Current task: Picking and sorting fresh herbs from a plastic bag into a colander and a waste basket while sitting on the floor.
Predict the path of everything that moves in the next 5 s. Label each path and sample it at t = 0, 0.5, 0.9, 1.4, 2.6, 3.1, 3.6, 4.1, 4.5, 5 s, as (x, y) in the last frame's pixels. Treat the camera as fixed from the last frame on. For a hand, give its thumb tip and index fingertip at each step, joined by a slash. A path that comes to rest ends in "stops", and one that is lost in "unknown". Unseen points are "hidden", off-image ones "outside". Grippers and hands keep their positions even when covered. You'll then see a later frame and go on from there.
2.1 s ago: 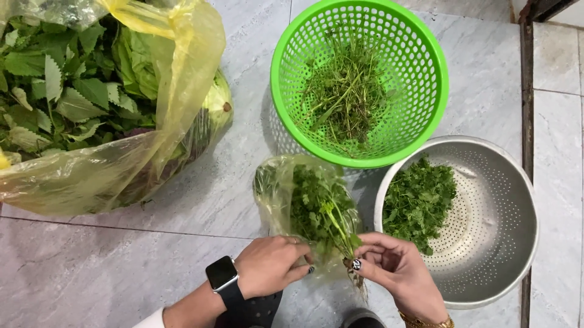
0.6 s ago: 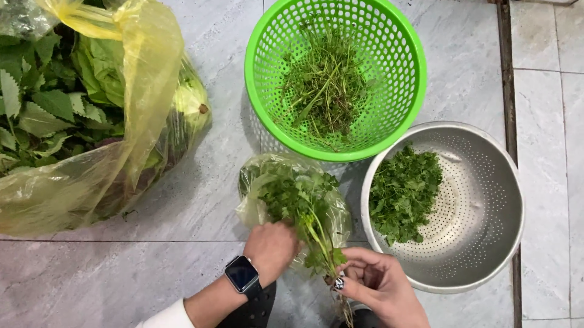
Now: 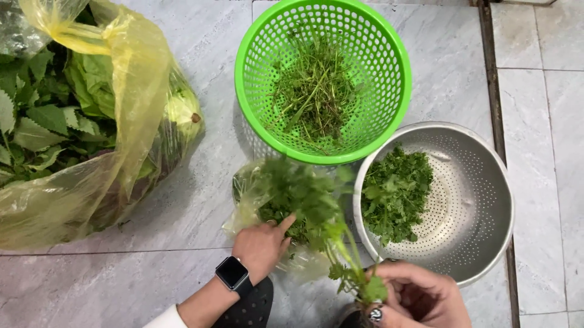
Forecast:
cilantro sprig with roots: (336, 239) (375, 218) (383, 227) (436, 256) (451, 253) (462, 261) (465, 259) (456, 259) (444, 249) (461, 251)
left hand: (285, 240)/(289, 215) (289, 238)/(300, 207) (328, 240)/(336, 224) (407, 247)/(418, 245) (450, 243)/(467, 235) (428, 286)/(453, 245) (433, 278)/(449, 248) (419, 271)/(438, 243) (460, 274)/(482, 256) (461, 274)/(487, 257)
right hand: (373, 315)/(371, 276) (394, 289)/(396, 255) (396, 302)/(398, 268) (439, 327)/(442, 297) (448, 315)/(460, 289) (462, 317)/(463, 289) (462, 314)/(466, 289) (455, 311)/(456, 287) (440, 305)/(447, 281) (436, 305)/(445, 282)

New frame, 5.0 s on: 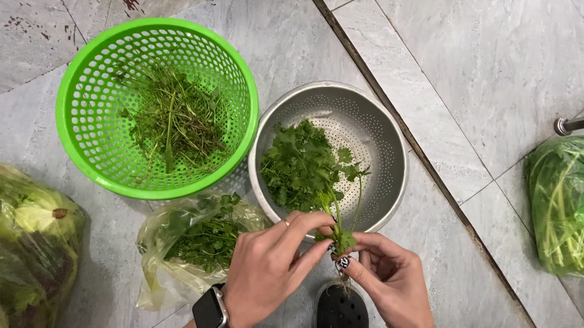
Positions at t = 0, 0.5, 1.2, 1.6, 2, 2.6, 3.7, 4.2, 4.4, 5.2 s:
cilantro sprig with roots: (332, 213) (333, 217) (304, 245) (299, 246) (311, 241) (311, 235) (303, 248) (306, 241) (305, 241) (349, 235)
left hand: (323, 243)/(327, 219) (321, 252)/(323, 229) (313, 193)/(348, 196) (326, 205)/(320, 203) (334, 193)/(333, 193) (314, 184)/(320, 175) (299, 230)/(295, 223) (302, 218)/(300, 219) (291, 178)/(295, 173) (233, 117)/(228, 103)
right hand: (346, 266)/(348, 240) (345, 267)/(348, 239) (334, 293)/(330, 265) (336, 299)/(331, 277) (340, 292)/(337, 267) (341, 288)/(338, 263) (335, 294)/(331, 267) (337, 289)/(332, 264) (338, 293)/(336, 267) (364, 276)/(358, 256)

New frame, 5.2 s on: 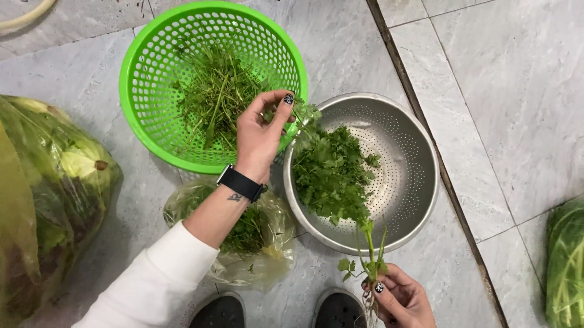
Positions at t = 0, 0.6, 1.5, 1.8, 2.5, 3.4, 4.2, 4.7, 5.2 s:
cilantro sprig with roots: (370, 248) (376, 241) (391, 238) (386, 243) (403, 239) (401, 249) (388, 248) (376, 242) (381, 245)
left hand: (292, 110)/(290, 97) (360, 231)/(352, 219) (338, 220)/(342, 210) (349, 217)/(364, 218) (350, 230)/(353, 227) (363, 219)/(368, 213) (367, 216)/(370, 211) (348, 190)/(350, 178) (371, 229)/(388, 221)
right hand: (378, 290)/(374, 270) (380, 288)/(376, 263) (389, 280)/(389, 257) (386, 288)/(385, 263) (410, 269)/(396, 264) (400, 295)/(395, 269) (393, 290)/(385, 264) (382, 287)/(384, 263) (381, 284)/(387, 263)

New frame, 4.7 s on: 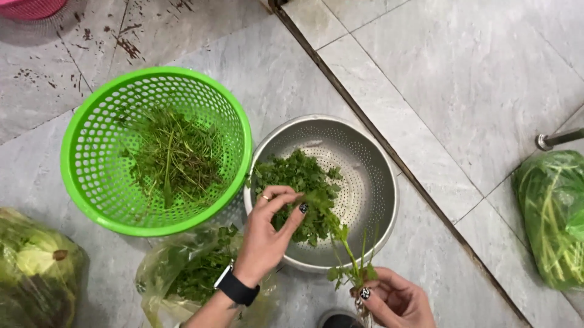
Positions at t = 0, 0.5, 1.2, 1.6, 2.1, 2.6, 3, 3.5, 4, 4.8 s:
cilantro sprig with roots: (350, 255) (346, 260) (349, 258) (350, 256) (342, 260) (345, 250) (364, 257) (357, 259) (354, 259) (352, 257)
left hand: (304, 215)/(304, 202) (329, 249)/(339, 239) (326, 250)/(333, 252) (326, 253)/(333, 243) (325, 255)/(328, 242) (324, 246)/(327, 239) (292, 215)/(298, 200) (343, 275)/(358, 269) (342, 275)/(354, 269) (324, 241)/(321, 215)
right hand: (366, 300)/(363, 274) (359, 299)/(359, 276) (360, 299)/(363, 276) (362, 295)/(365, 273) (357, 300)/(356, 276) (357, 284)/(356, 260) (373, 282)/(366, 261) (360, 290)/(359, 270) (355, 289)/(353, 269) (356, 285)/(356, 266)

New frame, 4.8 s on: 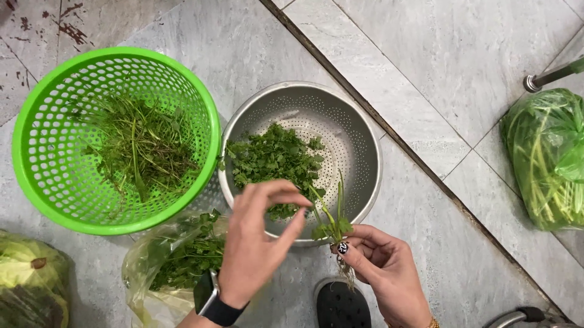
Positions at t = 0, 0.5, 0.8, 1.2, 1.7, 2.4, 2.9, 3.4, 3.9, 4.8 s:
cilantro sprig with roots: (336, 226) (334, 230) (335, 228) (336, 231) (340, 230) (271, 192) hidden hidden hidden hidden
thin cilantro sprig: hidden hidden hidden hidden hidden hidden hidden (200, 266) (195, 269) (209, 274)
left hand: (301, 215)/(295, 188) (324, 241)/(316, 209) (322, 238)/(314, 208) (320, 241)/(315, 204) (288, 222)/(282, 195) (244, 314)/(248, 299) (201, 318)/(198, 315) (208, 318)/(198, 316) (213, 321)/(202, 317) (204, 324)/(197, 292)
right hand: (342, 253)/(341, 234) (339, 258)/(338, 237) (341, 256)/(339, 234) (341, 259)/(339, 235) (348, 253)/(341, 232) (286, 219)/(284, 192) (208, 292)/(198, 283) (214, 276)/(219, 268) (213, 276)/(211, 267) (252, 295)/(246, 287)

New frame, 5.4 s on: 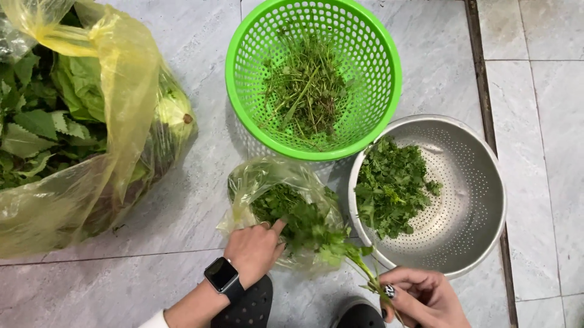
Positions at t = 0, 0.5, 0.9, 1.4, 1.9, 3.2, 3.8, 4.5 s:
thin cilantro sprig: (345, 250) (325, 232) (338, 242) (407, 226) (476, 235) (462, 234) (459, 239) (459, 241)
left hand: (278, 244)/(279, 217) (292, 249)/(294, 228) (285, 239)/(289, 208) (309, 246)/(312, 230) (470, 250)/(499, 229) (465, 252)/(474, 244) (456, 252)/(470, 243) (434, 219)/(436, 211)
right hand: (392, 295)/(378, 280) (348, 277)/(340, 266) (369, 291)/(360, 273) (418, 289)/(418, 270) (463, 290)/(467, 273) (450, 276)/(451, 267) (453, 278)/(455, 269) (466, 283)/(460, 274)

